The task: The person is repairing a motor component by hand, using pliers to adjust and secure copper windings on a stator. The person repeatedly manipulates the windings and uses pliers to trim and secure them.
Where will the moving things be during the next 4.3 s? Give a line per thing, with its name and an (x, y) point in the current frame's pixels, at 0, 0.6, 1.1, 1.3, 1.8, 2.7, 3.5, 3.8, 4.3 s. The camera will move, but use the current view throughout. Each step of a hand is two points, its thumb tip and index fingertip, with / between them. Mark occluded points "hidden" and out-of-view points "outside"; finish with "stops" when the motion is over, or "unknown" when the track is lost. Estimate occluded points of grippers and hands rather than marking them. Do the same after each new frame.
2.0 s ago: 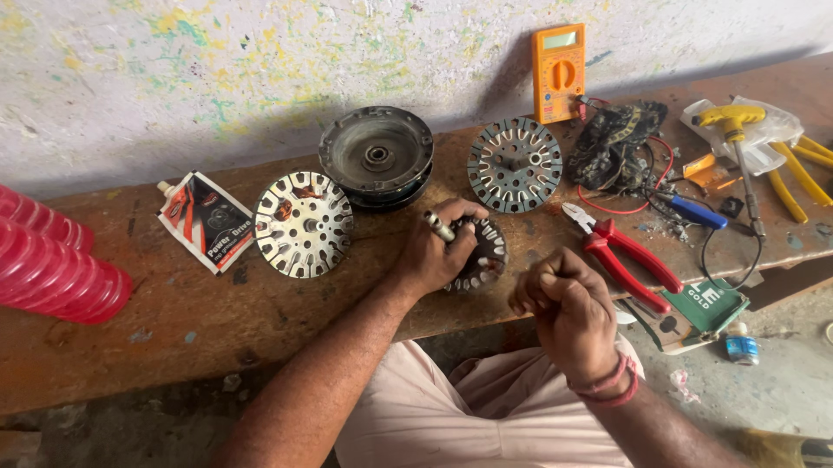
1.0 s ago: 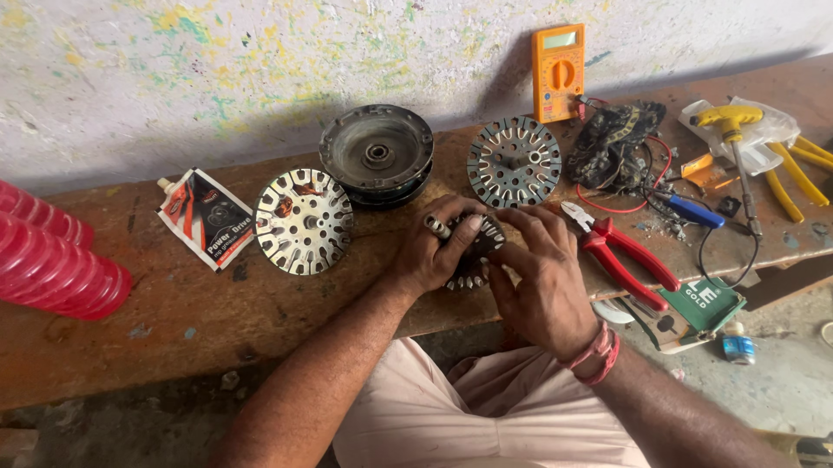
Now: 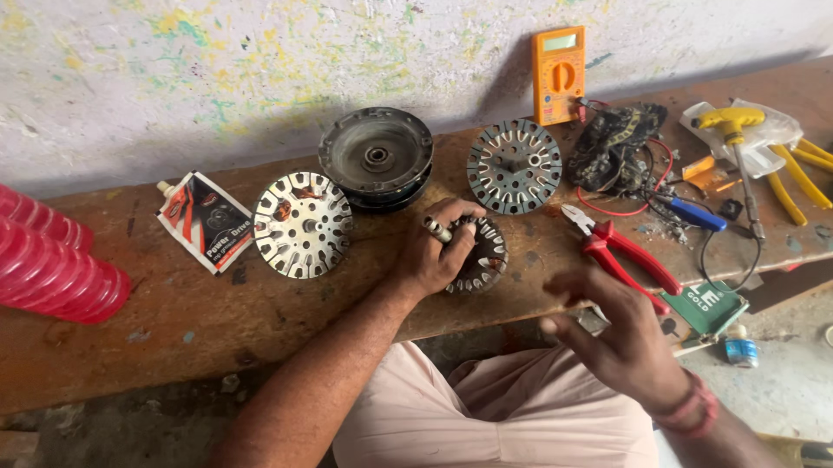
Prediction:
red-handled cutting pliers: (614, 248) (614, 248) (614, 248) (614, 248) (614, 248) (612, 256) (570, 355) (549, 339) (541, 324)
left hand: (470, 227)/(479, 213) (474, 228)/(483, 212) (467, 226)/(477, 213) (467, 226)/(477, 213) (472, 229)/(483, 213) (478, 232)/(478, 203) (486, 246)/(486, 215) (486, 253)/(486, 220) (489, 255)/(487, 222)
right hand: (544, 326)/(549, 288) (500, 265)/(496, 253) (551, 308)/(562, 313) (544, 334)/(556, 291) (503, 270)/(498, 256) (617, 294)/(633, 276) (588, 398)/(553, 358) (565, 385)/(545, 363) (559, 362)/(552, 367)

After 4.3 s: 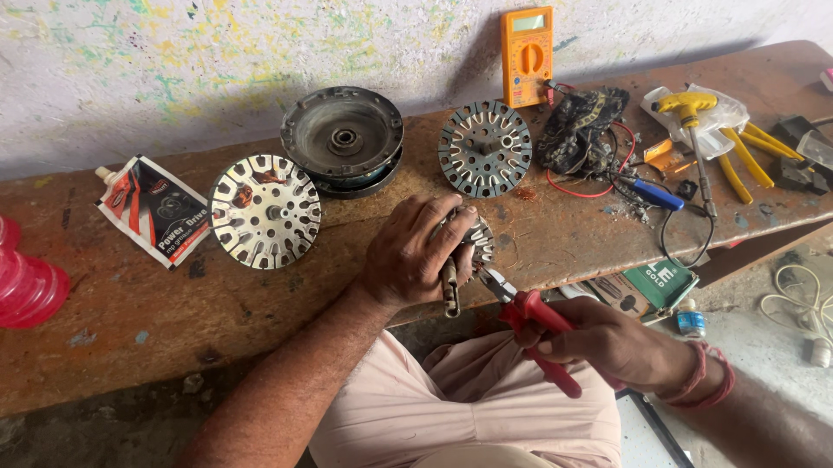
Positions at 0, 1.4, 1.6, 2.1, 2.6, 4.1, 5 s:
red-handled cutting pliers: (528, 313) (536, 308) (540, 306) (537, 302) (539, 298) (526, 302) (522, 312)
right hand: (542, 350)/(534, 355) (540, 336)/(544, 346) (545, 332)/(542, 335) (545, 324)/(544, 331) (532, 310)/(532, 314) (534, 318)/(527, 331) (525, 349)/(525, 331)

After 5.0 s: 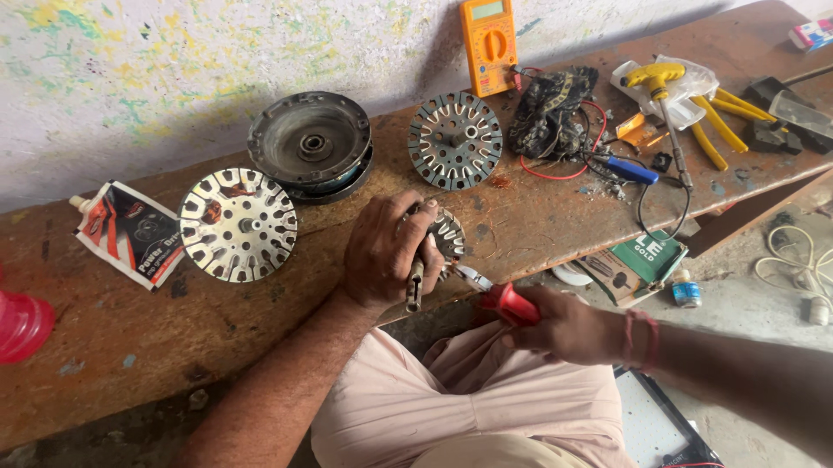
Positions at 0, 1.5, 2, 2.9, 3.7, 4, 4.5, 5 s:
small dark stator with shaft: (431, 242) (429, 243) (418, 239) (392, 227) (391, 226) (399, 226) stops
red-handled cutting pliers: (505, 300) (505, 296) (498, 290) (506, 249) stops
left hand: (428, 235)/(431, 208) (425, 233)/(424, 199) (417, 225)/(417, 193) (396, 208)/(377, 184) (395, 207)/(377, 183) (403, 209)/(384, 184) (406, 211)/(387, 184) (410, 212)/(388, 179)
right hand: (509, 336)/(509, 319) (517, 316)/(502, 319) (505, 330)/(496, 298) (523, 242)/(527, 220) (563, 220)/(570, 176) outside (724, 236)/(698, 226) (494, 284)/(495, 260)

